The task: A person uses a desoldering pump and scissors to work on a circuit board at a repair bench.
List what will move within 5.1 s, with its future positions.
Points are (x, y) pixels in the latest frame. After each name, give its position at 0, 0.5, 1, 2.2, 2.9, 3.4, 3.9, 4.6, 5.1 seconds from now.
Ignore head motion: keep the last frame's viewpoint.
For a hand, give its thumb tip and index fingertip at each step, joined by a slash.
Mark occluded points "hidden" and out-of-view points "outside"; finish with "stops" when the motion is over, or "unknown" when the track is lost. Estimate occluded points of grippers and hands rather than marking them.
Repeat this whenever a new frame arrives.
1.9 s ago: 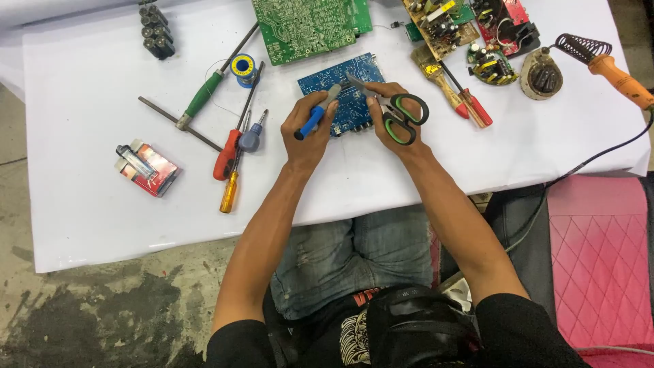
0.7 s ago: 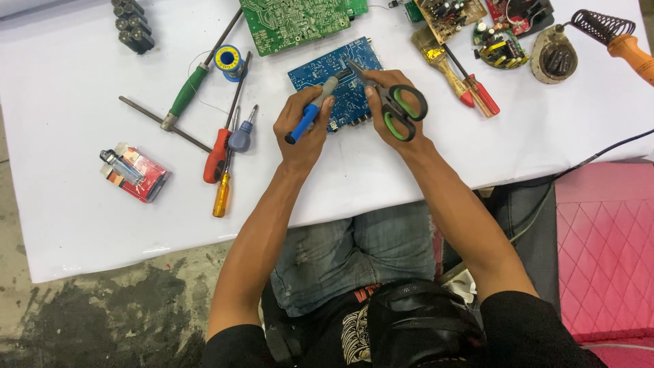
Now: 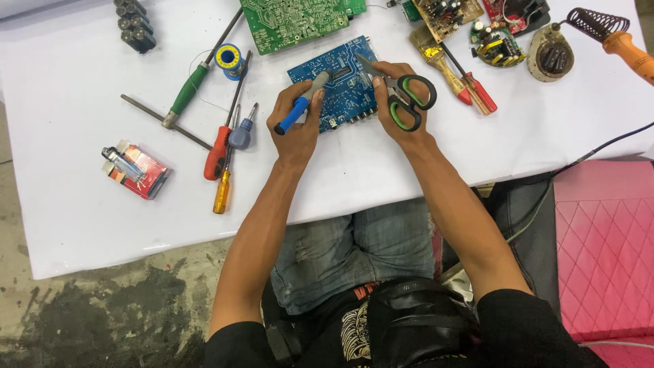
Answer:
blue and grey desoldering pump: (302, 102) (297, 103) (298, 105) (299, 95) (313, 100) (308, 99) (297, 94) (280, 90) (274, 82)
black and green scissors: (393, 87) (406, 89) (414, 86) (400, 92) (422, 80) (419, 82) (408, 80) (385, 69) (389, 65)
left hand: (320, 93)/(309, 82) (318, 93)/(309, 91) (322, 95)/(314, 94) (325, 96)/(314, 83) (335, 101)/(329, 89) (332, 101)/(323, 89) (321, 95)/(311, 85) (301, 84)/(292, 75) (293, 77)/(284, 67)
right hand: (377, 77)/(373, 66) (390, 76)/(376, 76) (397, 73)/(381, 76) (382, 81)/(368, 83) (410, 68)/(391, 73) (406, 68)/(390, 72) (395, 69)/(378, 69) (369, 59)/(359, 50) (376, 53)/(361, 48)

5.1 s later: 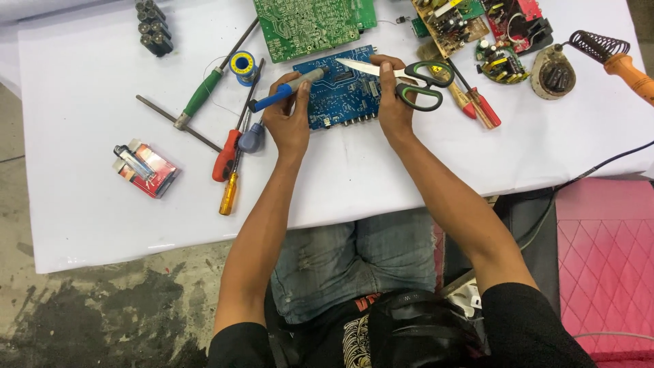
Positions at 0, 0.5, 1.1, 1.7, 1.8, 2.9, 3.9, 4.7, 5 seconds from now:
black and green scissors: (399, 77) (398, 83) (400, 78) (394, 86) (390, 87) (396, 86) (401, 85) (408, 88) (421, 82)
left hand: (306, 85)/(297, 75) (314, 84)/(304, 74) (317, 85)/(307, 74) (320, 87)/(310, 75) (321, 87)/(312, 75) (316, 85)/(308, 77) (316, 87)/(307, 78) (308, 86)/(305, 86) (310, 87)/(307, 84)
right hand: (387, 65)/(373, 60) (381, 71)/(373, 65) (383, 66)/(376, 59) (376, 74)/(367, 67) (373, 76)/(365, 68) (379, 77)/(372, 68) (384, 74)/(377, 68) (390, 81)/(377, 87) (406, 74)/(391, 79)

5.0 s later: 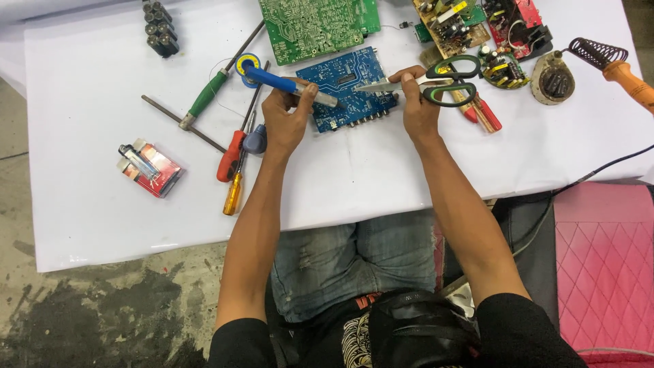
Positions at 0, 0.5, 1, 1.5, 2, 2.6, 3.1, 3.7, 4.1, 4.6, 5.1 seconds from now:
blue and grey desoldering pump: (292, 86) (291, 86) (295, 88) (292, 89) (300, 93) (296, 91) (298, 91) (288, 91) (299, 95) stops
black and green scissors: (422, 84) (422, 83) (427, 79) (434, 75) (428, 79) (429, 77) (424, 79) (404, 86) (392, 94) (387, 98) (387, 98)
left hand: (314, 87)/(311, 84) (313, 86)/(309, 83) (318, 86)/(313, 84) (315, 84)/(310, 81) (323, 89)/(318, 85) (319, 86)/(315, 83) (320, 88)/(315, 84) (310, 84)/(300, 76) (322, 89)/(312, 79) stops
right hand: (408, 76)/(393, 80) (408, 74)/(394, 81) (415, 71)/(401, 77) (420, 65)/(408, 69) (412, 68)/(400, 71) (415, 69)/(402, 74) (411, 70)/(399, 74) (381, 79)/(379, 69) (371, 85)/(370, 75) (365, 91)/(364, 80) (365, 92)/(364, 82)

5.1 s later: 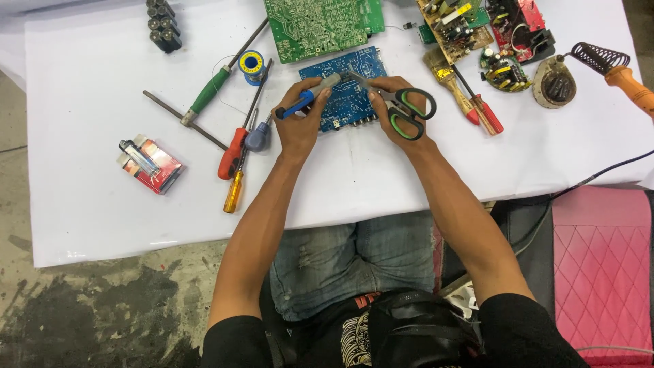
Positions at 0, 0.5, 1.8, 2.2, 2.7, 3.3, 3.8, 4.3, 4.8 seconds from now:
blue and grey desoldering pump: (308, 95) (310, 95) (309, 95) (298, 90) (301, 93) (289, 87) (287, 84) (303, 93) (310, 97)
black and green scissors: (391, 98) (392, 98) (395, 98) (407, 91) (398, 96) (404, 93) (412, 90) (424, 85) (428, 82)
left hand: (330, 89)/(321, 78) (331, 89)/(323, 79) (331, 89)/(324, 79) (319, 83)/(310, 75) (324, 88)/(317, 79) (316, 89)/(310, 88) (310, 82)/(303, 82) (326, 93)/(321, 87) (334, 98)/(330, 88)
right hand: (369, 91)/(369, 81) (370, 90)/(369, 80) (373, 89)/(370, 80) (389, 79)/(387, 71) (376, 88)/(373, 79) (389, 87)/(375, 92) (394, 83)/(382, 88) (406, 75)/(394, 78) (411, 73)/(401, 74)

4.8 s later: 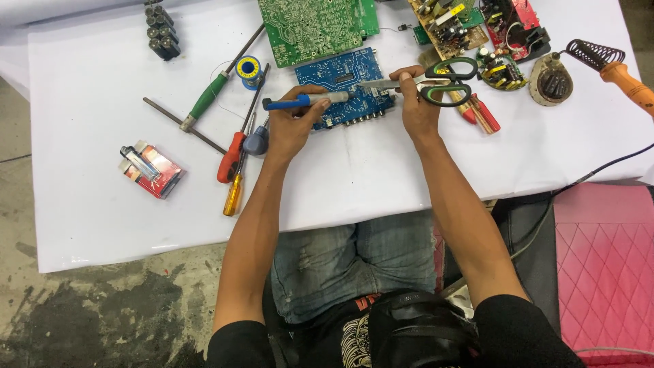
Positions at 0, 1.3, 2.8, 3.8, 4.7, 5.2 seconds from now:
blue and grey desoldering pump: (306, 100) (312, 104) (313, 103) (286, 95) stops
black and green scissors: (422, 83) (419, 82) (422, 80) (414, 85) (403, 91) (406, 89)
left hand: (328, 101)/(325, 91) (334, 105)/(331, 94) (334, 103)/(330, 93) (310, 92)/(304, 87) stops
right hand: (404, 74)/(394, 76) (403, 74)/(391, 79) (407, 71)/(396, 74) (397, 79)/(386, 82) (385, 84)/(374, 88) (388, 82)/(376, 84)

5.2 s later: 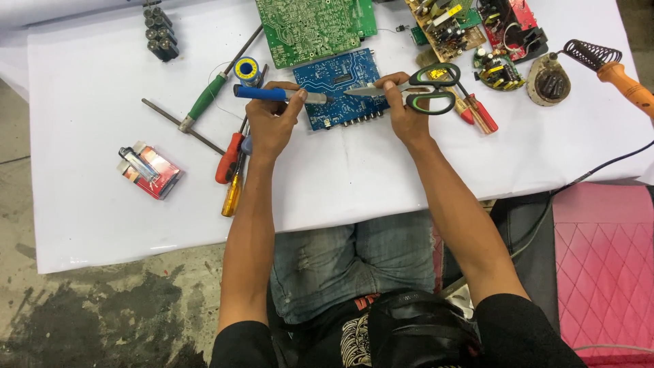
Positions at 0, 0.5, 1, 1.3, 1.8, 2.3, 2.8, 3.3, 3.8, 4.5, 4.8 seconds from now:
blue and grey desoldering pump: (281, 95) (291, 97) (297, 99) stops
black and green scissors: (406, 90) (412, 88) (418, 85) (416, 85) (422, 83) (420, 84) (418, 86) (419, 88) (420, 84) (416, 84) (406, 89)
left hand: (305, 92)/(301, 88) (315, 96)/(309, 91) (320, 97)/(314, 92) (320, 97)/(314, 91) (323, 99)/(320, 95) (324, 100)/(320, 96) (321, 98)/(318, 94) (316, 94)/(313, 91) (319, 96)/(313, 92) stops
right hand: (387, 83)/(376, 85) (394, 79)/(382, 83) (401, 76)/(389, 79) (398, 77)/(387, 80) (405, 76)/(395, 80) (403, 78)/(392, 82) (401, 76)/(391, 79) (400, 78)/(392, 80) (402, 73)/(390, 73) (399, 75)/(392, 75) (388, 82)/(378, 84)

